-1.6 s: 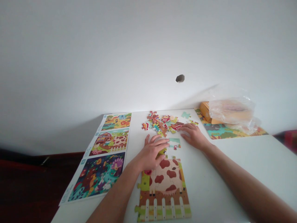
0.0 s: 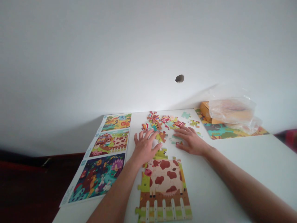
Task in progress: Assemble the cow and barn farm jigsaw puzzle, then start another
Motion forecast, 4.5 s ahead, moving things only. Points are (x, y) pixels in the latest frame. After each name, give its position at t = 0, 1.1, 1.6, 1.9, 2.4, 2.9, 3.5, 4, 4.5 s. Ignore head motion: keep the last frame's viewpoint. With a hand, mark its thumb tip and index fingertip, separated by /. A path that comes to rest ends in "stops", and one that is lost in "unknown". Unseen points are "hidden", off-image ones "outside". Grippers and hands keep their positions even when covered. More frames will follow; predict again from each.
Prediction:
green sheep puzzle piece: (194, 123) (194, 123) (173, 148) (171, 150) (171, 151) (170, 153) (171, 153) stops
left hand: (159, 144)/(158, 133) (161, 141)/(162, 130) (164, 150)/(168, 148) (163, 149)/(168, 148) (163, 152)/(168, 151) (162, 153)/(167, 148) (163, 153)/(165, 153) (164, 154)/(168, 154) (164, 155)/(167, 157)
right hand: (177, 146)/(174, 136) (195, 125)/(195, 119) (175, 145)/(173, 143) (176, 150)/(172, 146) (177, 157)/(171, 149) (177, 161)/(170, 154) (183, 151)/(180, 148) (183, 150)/(176, 145) (188, 156)/(173, 149)

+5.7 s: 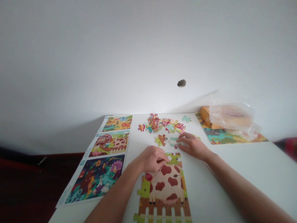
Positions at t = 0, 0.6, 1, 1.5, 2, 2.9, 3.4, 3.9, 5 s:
tractor and sky puzzle piece: (174, 142) (172, 148) (174, 148) (172, 148) (173, 145) (175, 148) stops
pale blue sky puzzle piece: (198, 138) (198, 138) (198, 138) (198, 138) (198, 138) (195, 136) (195, 135) (195, 138) (194, 126)
brown and green puzzle piece: (161, 140) (161, 140) (161, 140) (161, 140) (160, 136) (159, 136) (156, 137) (154, 137) hidden
left hand: (166, 161)/(169, 163) (165, 162)/(169, 164) (168, 160)/(172, 155) (165, 154)/(169, 152) (158, 144)/(164, 136) (157, 143)/(159, 137) (155, 142)/(155, 138) (155, 142)/(154, 137) (146, 143)/(153, 131)
right hand: (180, 146)/(177, 143) (179, 152)/(175, 150) (186, 149)/(176, 143) (180, 155)/(173, 154) (173, 180)/(163, 167) (186, 139)/(183, 139) (192, 133)/(191, 131) (194, 142)/(200, 140) (181, 141)/(176, 133)

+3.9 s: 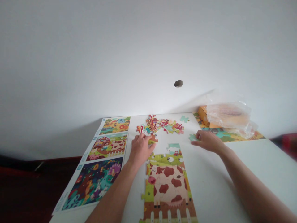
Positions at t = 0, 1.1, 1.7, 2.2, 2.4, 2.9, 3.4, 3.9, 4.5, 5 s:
pale blue sky puzzle piece: (194, 138) (192, 126) (192, 126) (192, 126) (192, 127) (193, 128) (193, 130) (195, 129) stops
red barn puzzle piece: (179, 128) (180, 126) (184, 124) (185, 124) (185, 126) (185, 125) (187, 125) (190, 124) stops
left hand: (153, 143)/(152, 138) (144, 144)/(152, 133) (155, 140)/(155, 132) (152, 140)/(156, 132) (152, 140)/(155, 133) (152, 140)/(155, 133) (152, 140)/(157, 132) (152, 139)/(157, 135) (149, 136)/(152, 134) (145, 132)/(147, 128)
right hand: (193, 142)/(198, 140) (180, 141)/(175, 133) (175, 144)/(170, 134) (181, 135)/(180, 129) (185, 132)/(185, 125) (186, 129)/(189, 124) (190, 129)/(189, 126) (166, 128)/(164, 120) (175, 122)/(174, 119) (173, 121)/(172, 119)

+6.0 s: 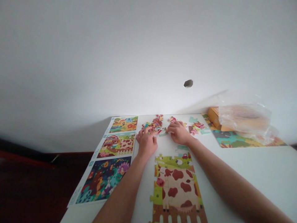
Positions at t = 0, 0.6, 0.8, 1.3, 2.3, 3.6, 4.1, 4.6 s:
hill and roof-edge puzzle piece: (169, 131) (170, 133) (170, 133) (178, 133) (179, 133) (179, 133) (179, 133) (176, 135)
sky and red roof puzzle piece: (162, 132) (164, 132) (166, 136) (168, 137) (172, 148) (169, 147) (165, 140) (161, 136)
left hand: (154, 138)/(158, 133) (159, 141)/(162, 134) (163, 143)/(165, 139) (162, 145)/(167, 141) (169, 151)/(172, 144) (166, 148)/(172, 146) (159, 142)/(167, 141) (154, 140)/(162, 136)
right hand: (172, 134)/(166, 133) (170, 133)/(168, 133) (168, 138)/(169, 135) (181, 136)/(174, 134) (183, 145)/(179, 145) (185, 142)/(181, 141) (188, 136)/(186, 132) (182, 139)/(180, 137)

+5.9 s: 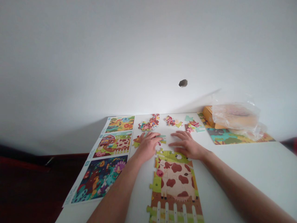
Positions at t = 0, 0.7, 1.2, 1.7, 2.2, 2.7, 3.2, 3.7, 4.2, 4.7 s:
assembled cow puzzle section: (175, 188) (184, 188) (185, 185) stops
green sheep puzzle piece: (182, 158) (184, 159) hidden hidden hidden hidden hidden hidden (189, 156) (189, 156)
hill and roof-edge puzzle piece: (162, 141) (162, 143) (161, 145) (163, 144) (167, 143) (170, 146) (173, 144) (173, 145) (174, 145) (176, 146)
left hand: (155, 142)/(164, 141) (155, 145)/(164, 142) (155, 147)/(164, 142) (159, 147)/(166, 145) (164, 145)/(169, 144) (167, 150)/(173, 140) (166, 153)/(170, 140) (167, 152)/(172, 143) (167, 152)/(172, 143) (167, 152)/(173, 149)
right hand: (176, 150)/(170, 146) (182, 150)/(168, 152) (182, 148)/(171, 148) (183, 147)/(171, 147) (183, 147)/(172, 147) (176, 148)/(171, 142) (181, 144)/(176, 144) (179, 147)/(174, 141) (182, 148)/(177, 145) (187, 141)/(180, 140)

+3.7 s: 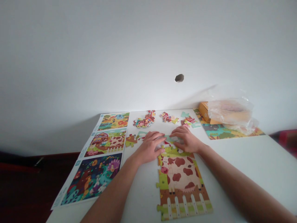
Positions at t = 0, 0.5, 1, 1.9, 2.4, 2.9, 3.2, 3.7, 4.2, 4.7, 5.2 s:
left hand: (163, 149)/(168, 139) (163, 149)/(168, 140) (163, 149)/(169, 145) (163, 148)/(170, 148) (163, 148)/(170, 148) (163, 149)/(170, 147) (163, 149)/(169, 139) (163, 149)/(170, 147) (163, 148)/(171, 146) (162, 148)/(171, 150) (161, 148)/(171, 147)
right hand: (175, 143)/(170, 138) (177, 145)/(173, 141) (182, 137)/(176, 136) (179, 140)/(174, 139) (177, 143)/(174, 140) (179, 140)/(174, 137) (176, 147)/(173, 141) (176, 145)/(172, 141) (175, 144)/(171, 140) (174, 145)/(171, 139) (176, 145)/(170, 137)

